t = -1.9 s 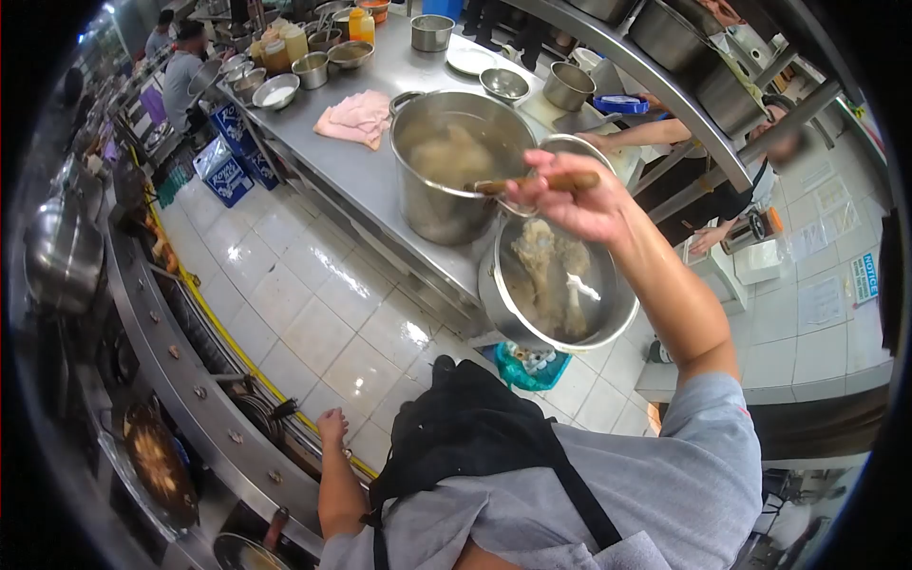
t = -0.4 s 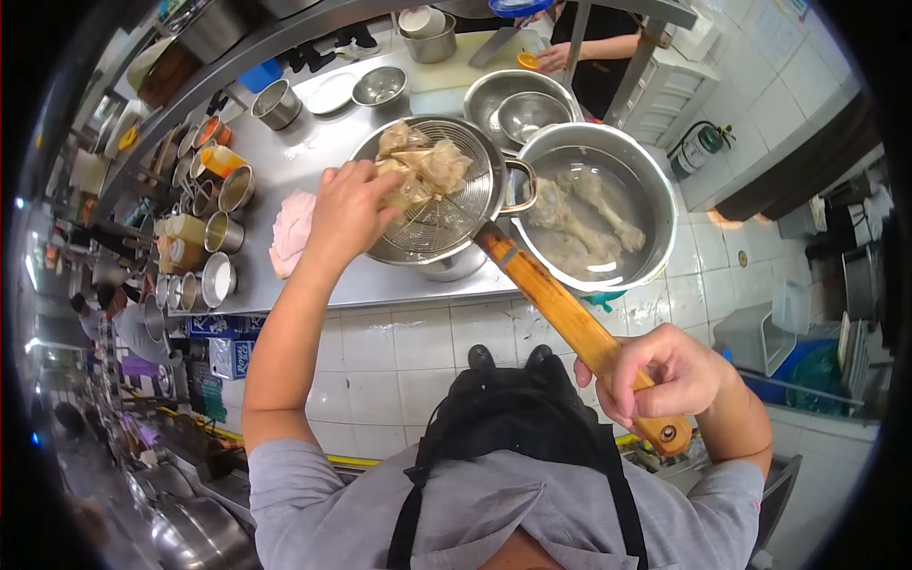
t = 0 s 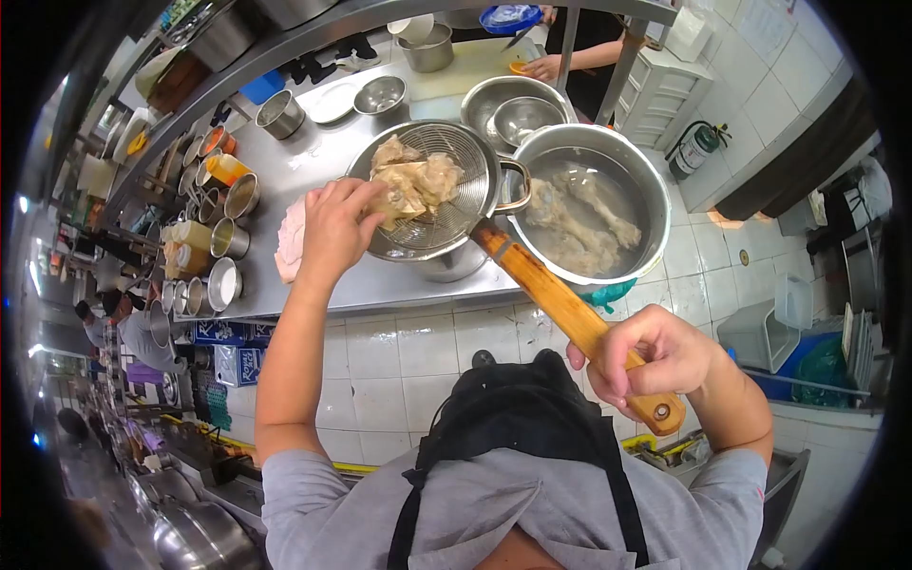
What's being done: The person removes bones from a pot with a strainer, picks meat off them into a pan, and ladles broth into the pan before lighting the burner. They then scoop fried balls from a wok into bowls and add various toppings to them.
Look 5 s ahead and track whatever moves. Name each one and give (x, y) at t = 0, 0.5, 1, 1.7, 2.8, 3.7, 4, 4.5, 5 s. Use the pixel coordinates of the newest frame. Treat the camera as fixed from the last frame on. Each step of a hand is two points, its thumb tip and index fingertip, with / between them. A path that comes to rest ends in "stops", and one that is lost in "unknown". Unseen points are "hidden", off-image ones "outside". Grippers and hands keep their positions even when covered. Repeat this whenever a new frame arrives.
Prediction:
wire strainer with wooden handle: (482, 232) (513, 229) (743, 255) (697, 246) (445, 186) (401, 226) (429, 228) (469, 224) (477, 221)
clump of small meaty bones: (415, 181) (413, 159) (712, 179) hidden hidden hidden hidden hidden hidden
small meaty bone piece: hidden hidden hidden hidden hidden (328, 214) (338, 195) (381, 194) (393, 201)
pink cloth: (292, 239) (292, 239) (308, 239) (306, 235) (322, 260) (321, 259) (322, 259) (325, 258) (311, 252)
left hand: (380, 218)/(382, 186) (304, 210)/(290, 195) (319, 249)/(307, 241) (329, 234)/(323, 228) (336, 248)/(319, 231) (334, 247)/(319, 232) unknown
right hand: (619, 394)/(624, 400) (720, 429)/(710, 443) (779, 434)/(777, 440) (675, 331)/(682, 305) (572, 272)/(537, 211) (492, 268)/(498, 271) (544, 325)/(537, 306) (578, 362)/(569, 330) (584, 361)/(578, 324)

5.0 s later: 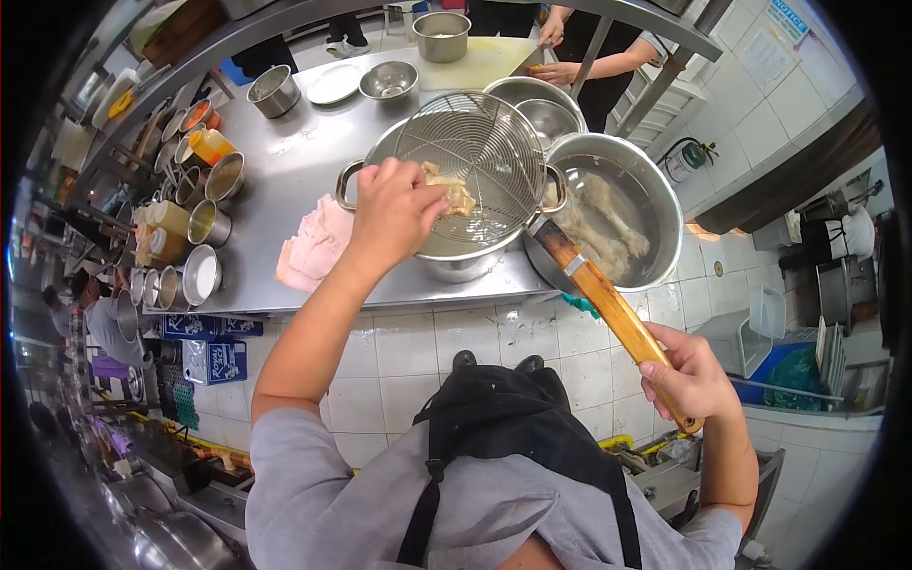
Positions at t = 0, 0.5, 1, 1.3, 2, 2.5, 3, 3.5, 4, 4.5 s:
wire strainer with wooden handle: (536, 224) (539, 225) (693, 247) (749, 268) (714, 296) (695, 236) (681, 225) (635, 250) (666, 256) (683, 262)
small meaty bone piece: (447, 192) (458, 195) (623, 153) (721, 212) hidden hidden hidden hidden hidden hidden
bunch of large leg bones: (601, 225) (601, 225) (601, 225) (601, 225) (601, 225) (601, 225) (601, 225) (585, 225) (610, 215) (627, 210)
pink cloth: (314, 245) (314, 245) (314, 245) (337, 253) (347, 260) (340, 256) (358, 268) (359, 270) stops
left hand: (438, 205)/(442, 192) (445, 204)/(445, 193) (308, 206)/(300, 201) (355, 242)/(341, 224) (353, 245)/(342, 228) (354, 246)/(338, 230) (379, 263)/(359, 247) stops
right hand: (644, 367)/(631, 331) (652, 364)/(632, 330) (749, 402)/(731, 377) (742, 388)/(747, 360) (697, 393)/(706, 367) (723, 351)/(731, 316) (772, 274)/(758, 254) (723, 308)/(707, 296) (740, 338)/(726, 321) (752, 363)/(732, 337)

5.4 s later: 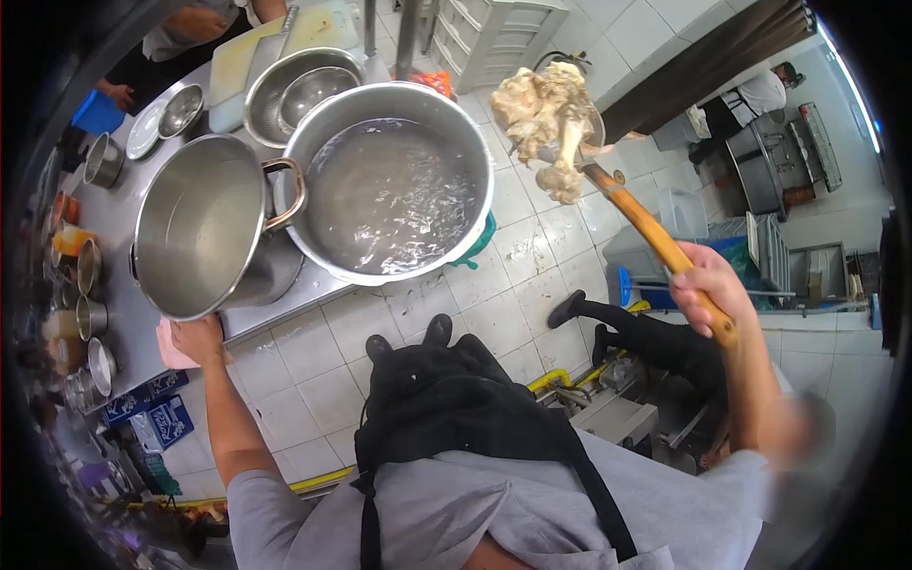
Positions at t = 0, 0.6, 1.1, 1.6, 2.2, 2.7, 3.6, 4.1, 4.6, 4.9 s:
wire strainer with wooden handle: (591, 171) (496, 212) (540, 206) (534, 175) (421, 184) (428, 230) (422, 215) stops
bunch of large leg bones: (546, 121) (449, 221) (449, 221) (449, 221) (449, 221) (449, 221) (449, 221) hidden hidden hidden
pink cloth: (182, 342) (187, 344) (186, 336) (182, 322) (183, 326) (183, 331) (184, 323) (179, 320) (179, 320) (169, 312)
left hand: (202, 304)/(184, 303) (211, 316)/(196, 304) (212, 313)/(197, 300) (193, 318)/(183, 310) (193, 323)/(182, 313) (195, 323)/(187, 320) (172, 299)/(167, 292) (214, 410)/(189, 398) (189, 453)/(168, 452) (159, 398)/(141, 389)
right hand: (678, 280)/(662, 260) (505, 259)/(515, 246) (549, 285)/(548, 283) (553, 387)/(565, 348) (476, 352)/(480, 314) (435, 393)/(446, 362) (329, 424)/(327, 397) (296, 414)/(292, 410) (213, 409)/(196, 396) (153, 347)/(139, 326)

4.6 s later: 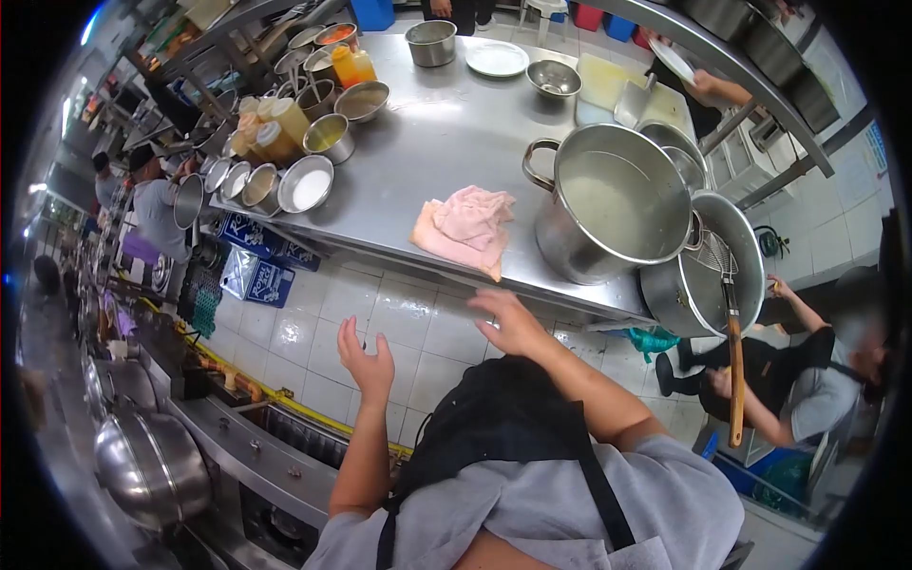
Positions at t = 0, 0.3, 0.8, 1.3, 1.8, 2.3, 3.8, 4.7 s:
pink cloth: (465, 229) (462, 213) (444, 115) (438, 147) (432, 178) stops
left hand: (379, 338)/(353, 318) (401, 268)/(386, 244) (398, 190)/(382, 168) (393, 197)/(389, 173) (408, 226)/(420, 190) (515, 375)/(525, 370) (405, 305)/(401, 299) (209, 250)/(214, 251)
right hand: (481, 324)/(473, 301) (440, 225)/(442, 196) (421, 108)/(438, 94) (411, 155)/(416, 128) (448, 254)/(469, 244) (529, 395)/(527, 394) (524, 437)/(524, 439) (444, 367)/(446, 370)

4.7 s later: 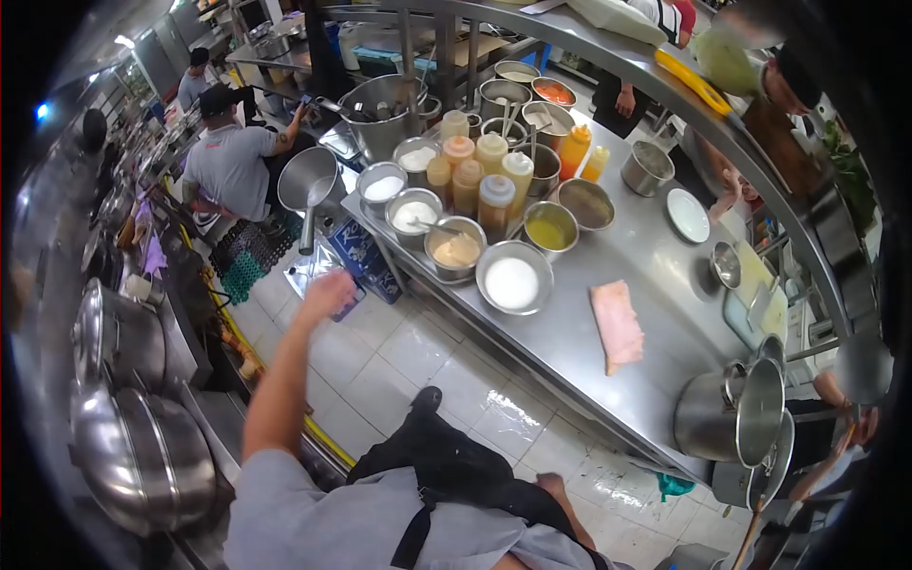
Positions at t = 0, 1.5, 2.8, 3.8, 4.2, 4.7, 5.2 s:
large steel ladle with wooden grip: hidden (332, 21) (275, 70) (362, 85) (391, 80) (404, 93) (404, 93)
steel ladle with dark handle: hidden hidden hidden hidden hidden (355, 85) (353, 50)
left hand: (346, 281)/(350, 284) outside (93, 102)/(97, 71) (361, 75)/(358, 70) (403, 72)/(393, 53) (365, 63)/(365, 60) (349, 14)/(353, 7)
right hand: (535, 479)/(534, 481) (479, 484)/(481, 486) (471, 462)/(473, 463) (466, 472)/(467, 477) (468, 446)/(469, 449) (473, 471)/(474, 474) (477, 463)/(477, 466)

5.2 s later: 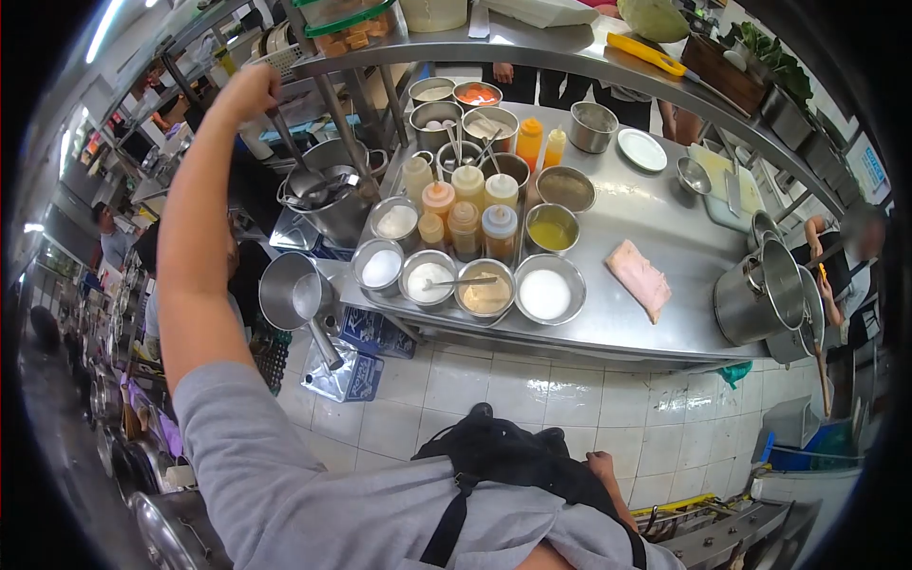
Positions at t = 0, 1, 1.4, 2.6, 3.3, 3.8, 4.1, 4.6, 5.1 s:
steel ladle with dark handle: (289, 142) (131, 285) (234, 489) (492, 436) (693, 464) (701, 507) (688, 519) (718, 496) (717, 458)
metal tongs: hidden (349, 233) (342, 216) hidden hidden hidden hidden hidden hidden
left hand: (268, 103)/(268, 93) (61, 319)/(52, 311) (197, 473)/(181, 461) (487, 425)/(489, 412) (706, 467)/(702, 461) (713, 462)/(708, 461) (734, 488)/(723, 481) (712, 492)/(719, 485) (714, 458)/(717, 455)
right hand: (587, 453)/(587, 454) (406, 315)/(408, 296) (391, 254)/(393, 237) (500, 418)/(507, 427) (687, 448)/(685, 452) (701, 501)/(693, 507) (689, 507)/(682, 508) outside outside

